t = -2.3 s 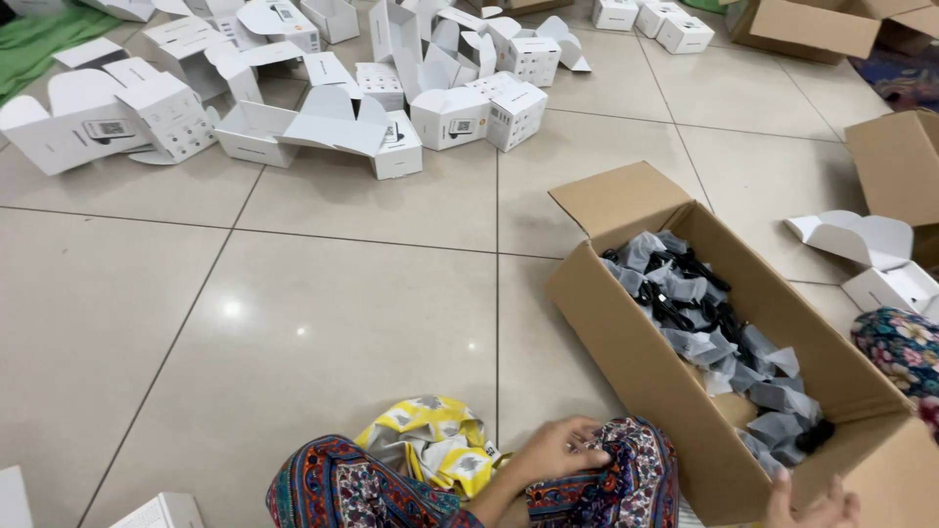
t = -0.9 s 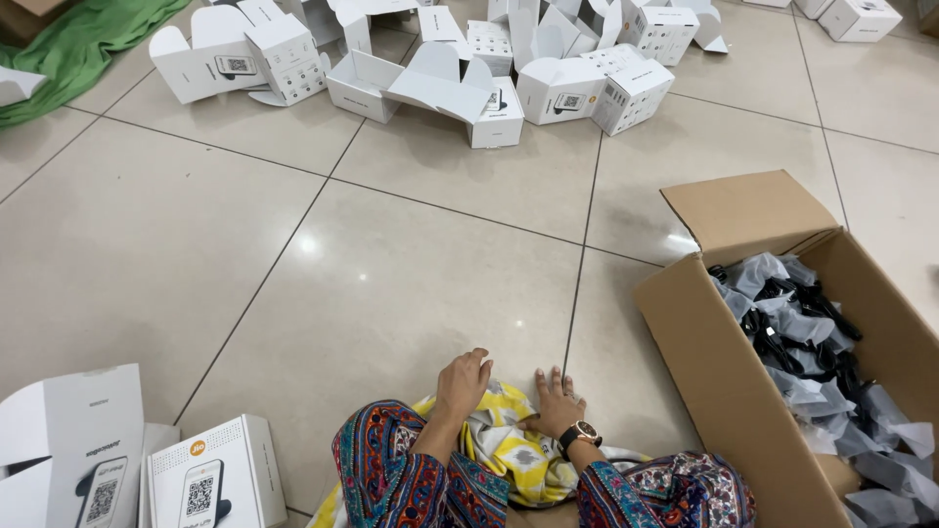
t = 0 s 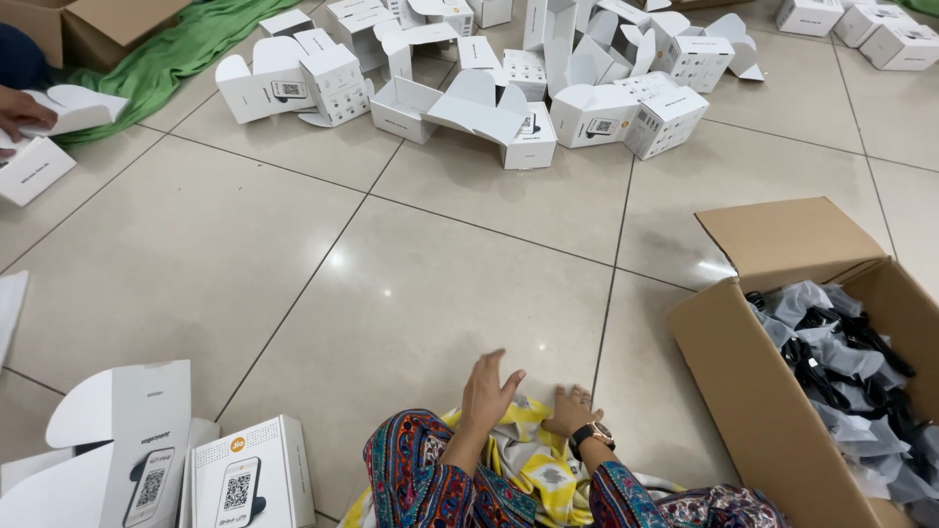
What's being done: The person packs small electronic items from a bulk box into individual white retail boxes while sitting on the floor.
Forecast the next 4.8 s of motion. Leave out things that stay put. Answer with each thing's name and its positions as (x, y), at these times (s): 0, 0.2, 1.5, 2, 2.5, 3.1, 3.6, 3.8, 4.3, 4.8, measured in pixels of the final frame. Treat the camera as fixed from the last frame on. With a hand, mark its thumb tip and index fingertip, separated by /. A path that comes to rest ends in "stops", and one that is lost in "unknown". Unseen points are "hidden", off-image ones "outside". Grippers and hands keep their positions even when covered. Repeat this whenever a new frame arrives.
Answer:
white retail box with hinged lid: (35, 154) (35, 154) (35, 154) (587, 286) (585, 363) (589, 376) (587, 380) (585, 377) (586, 383) (576, 396)
left hand: (519, 373)/(506, 358) (455, 334)/(437, 334) (533, 337)/(507, 300) (587, 343)/(591, 281) (573, 412)/(580, 362) (573, 412)/(578, 369) (566, 423)/(579, 384) (569, 398)/(571, 394) (563, 440)/(567, 432) (545, 446)/(551, 436)
right hand: (540, 430)/(564, 385) (525, 402)/(537, 346) (536, 342)/(564, 310) (589, 311)/(609, 275) (584, 391)/(598, 347) (584, 412)/(628, 373) (586, 407)/(615, 378) (586, 417)/(593, 384) (598, 424)/(590, 411) (585, 416)/(583, 412)

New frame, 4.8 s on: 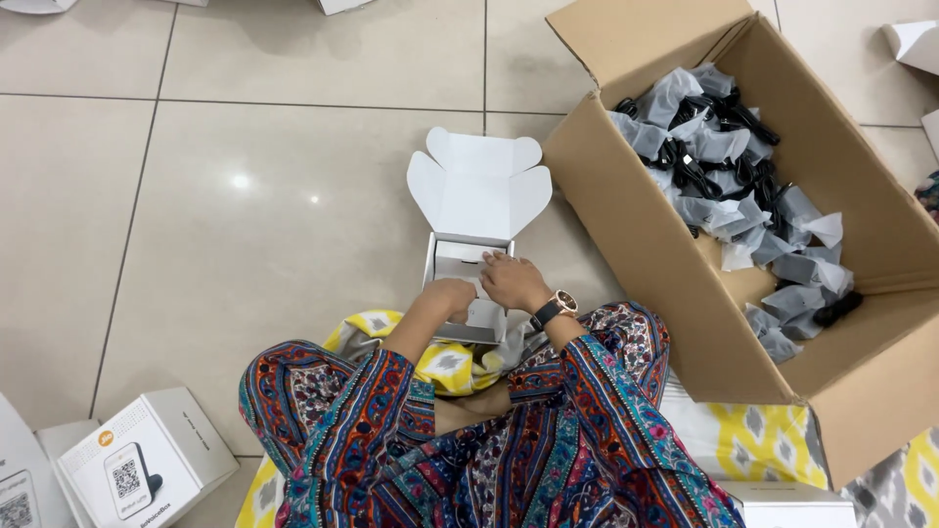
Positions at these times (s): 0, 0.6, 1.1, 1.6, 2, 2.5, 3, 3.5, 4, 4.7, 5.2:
coiled black cable: hidden hidden hidden hidden hidden hidden hidden hidden (709, 221) (683, 228) (777, 169)
left hand: (456, 319)/(461, 306) (471, 318)/(471, 321) (456, 318)/(460, 313) (459, 315)/(467, 292) (470, 312)/(471, 311) (473, 296)/(476, 281) (473, 299)/(476, 289) (644, 259)/(660, 243) (682, 227)/(677, 216) (662, 234)/(655, 223) (770, 173)/(774, 163)
right hand: (484, 280)/(485, 275) (472, 275)/(479, 271) (473, 286)/(481, 271) (474, 274)/(480, 268) (475, 262)/(484, 275) (480, 274)/(481, 264) (485, 297)/(488, 281) (707, 215)/(740, 201) (668, 243)/(671, 243) (675, 253)/(679, 251) (657, 243)/(665, 249)

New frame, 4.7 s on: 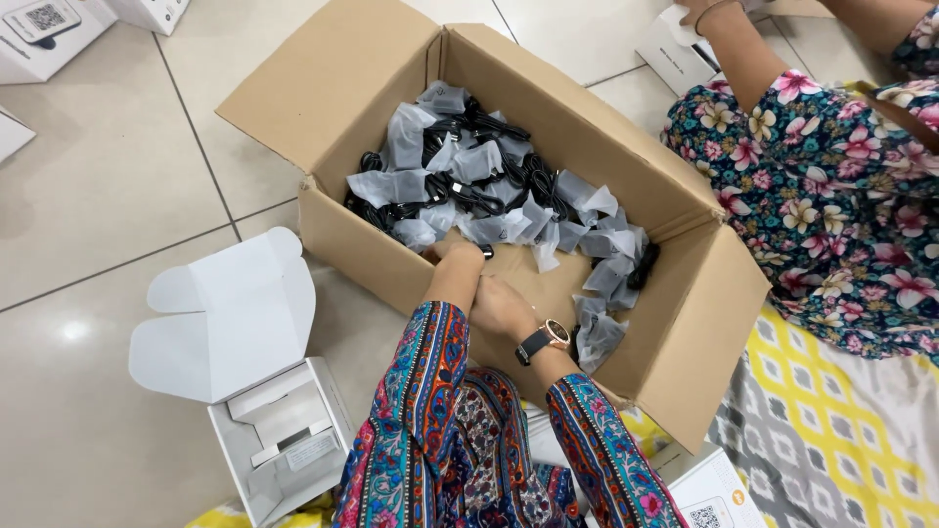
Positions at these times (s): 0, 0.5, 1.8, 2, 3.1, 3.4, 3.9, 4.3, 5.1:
white retail box with hinged lid: (273, 414) (273, 414) (273, 414) (272, 402) (272, 403) (267, 406) (248, 426) (261, 422) (261, 422)
coiled black cable: (481, 251) (468, 225) (226, 479) (258, 450) (267, 443) (268, 448) (284, 441) stops
left hand: (465, 265)/(458, 254) (467, 229)/(465, 219) (215, 517)/(212, 498) (236, 500)/(235, 475) (246, 494)/(234, 471) (249, 499)/(201, 478) (253, 483)/(227, 460) (422, 278)/(405, 249) (426, 226)/(404, 206)
right hand: (459, 305)/(465, 297) (443, 297)/(458, 295) (308, 415)/(315, 364) (289, 450)/(296, 398) (291, 460)/(293, 441) (294, 447)/(301, 400) (415, 289)/(459, 270) (421, 286)/(439, 286) (430, 303)/(442, 294)

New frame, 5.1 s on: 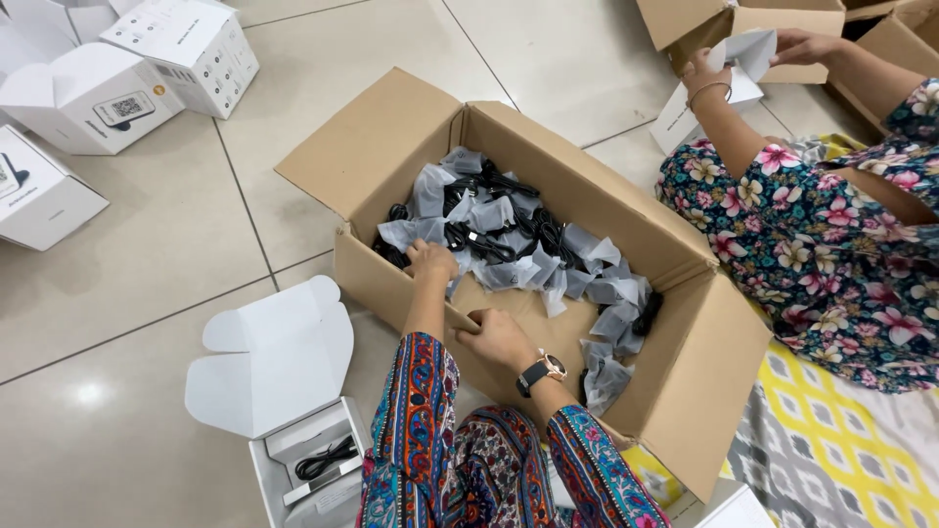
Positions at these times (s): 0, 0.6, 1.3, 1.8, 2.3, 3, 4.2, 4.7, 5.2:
adapter in translucent plastic wrap: (412, 233) (410, 232) (406, 242) (421, 204) (258, 454) (231, 510) (259, 503) (269, 507) (282, 489)
left hand: (450, 267)/(429, 249) (450, 251)/(430, 237) (449, 243)/(417, 229) (440, 227)/(426, 200) (298, 486)/(264, 456) outside/(218, 522) outside/(252, 518) (269, 527)/(249, 496) (283, 526)/(259, 493)
right hand: (456, 332)/(466, 326) (455, 333)/(468, 329) (452, 333)/(470, 334) (450, 332)/(473, 332) (445, 333)/(480, 309) (294, 509)/(269, 465) (293, 496)/(287, 468) (298, 503)/(282, 473) (304, 480)/(303, 453)

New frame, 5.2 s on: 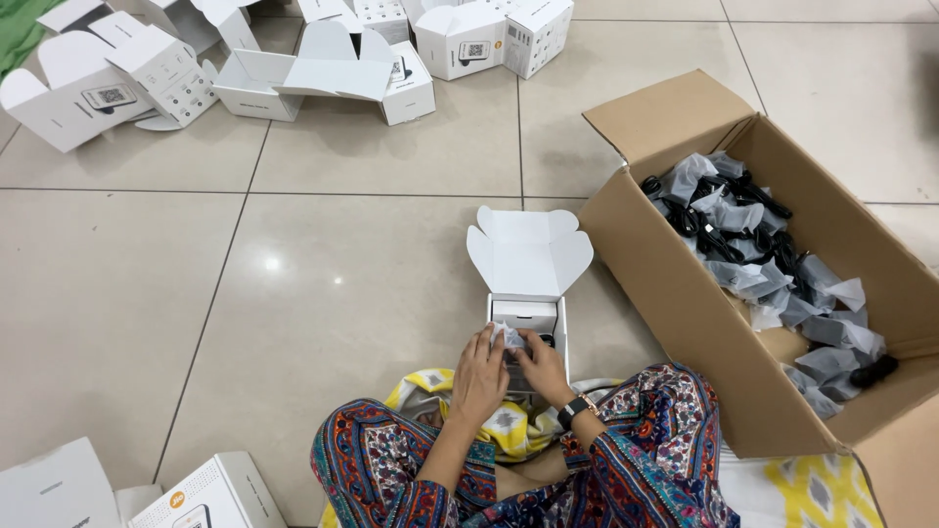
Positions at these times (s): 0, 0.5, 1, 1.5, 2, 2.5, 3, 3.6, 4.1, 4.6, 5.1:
adapter in translucent plastic wrap: (509, 340) (518, 337) (518, 354) (515, 355) (523, 351) (524, 347) (521, 341) (529, 344) (530, 337) hidden hidden
left hand: (501, 367)/(497, 332) (510, 361)/(507, 327) (522, 374)/(505, 349) (506, 361)/(506, 334) (509, 354)/(515, 333) (509, 348)/(513, 331) (516, 358)/(506, 329) (540, 378)/(528, 367) (528, 349)/(518, 345) (533, 331)/(523, 331) (518, 377)/(529, 316)
right hand: (513, 349)/(517, 330) (520, 338)/(520, 327) (557, 355)/(543, 311) (534, 369)/(543, 312) (540, 363)/(542, 314) (541, 369)/(542, 317) (536, 367)/(541, 325) (550, 353)/(573, 326) (536, 364)/(540, 335) (541, 366)/(531, 341) (544, 356)/(540, 332)

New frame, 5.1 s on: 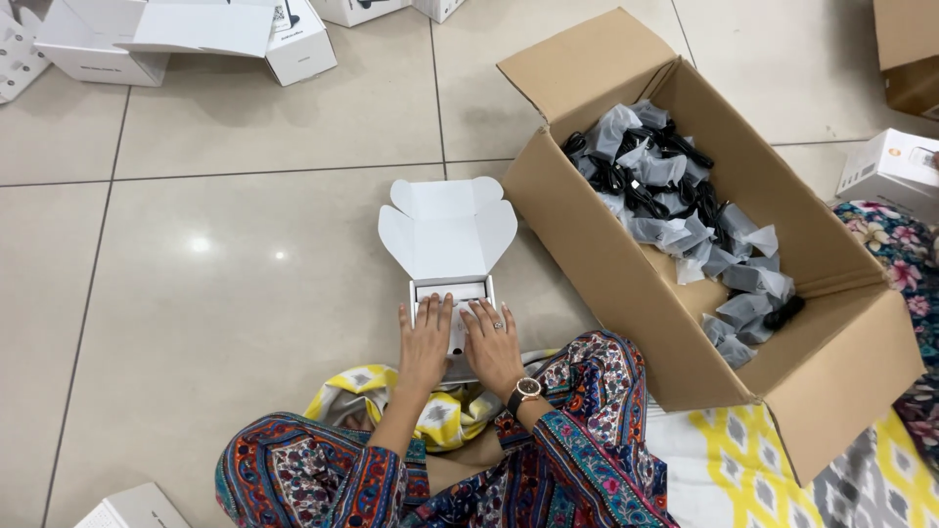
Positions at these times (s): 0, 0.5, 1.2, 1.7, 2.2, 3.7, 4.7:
white retail box with hinged lid: (452, 302) (461, 299) (436, 295) (438, 292) (438, 289) (461, 315) (459, 301)
left hand: (443, 360)/(449, 296) (440, 326)/(448, 287) (414, 333)/(414, 286) (422, 328)/(411, 283) (437, 329)/(411, 287) (446, 347)/(409, 317) (438, 352)/(426, 335)
right hand: (468, 336)/(462, 311) (464, 343)/(463, 305) (454, 328)/(469, 273) (455, 327)/(479, 269) (457, 327)/(478, 270) (489, 309)/(491, 297) (485, 314)/(486, 304)

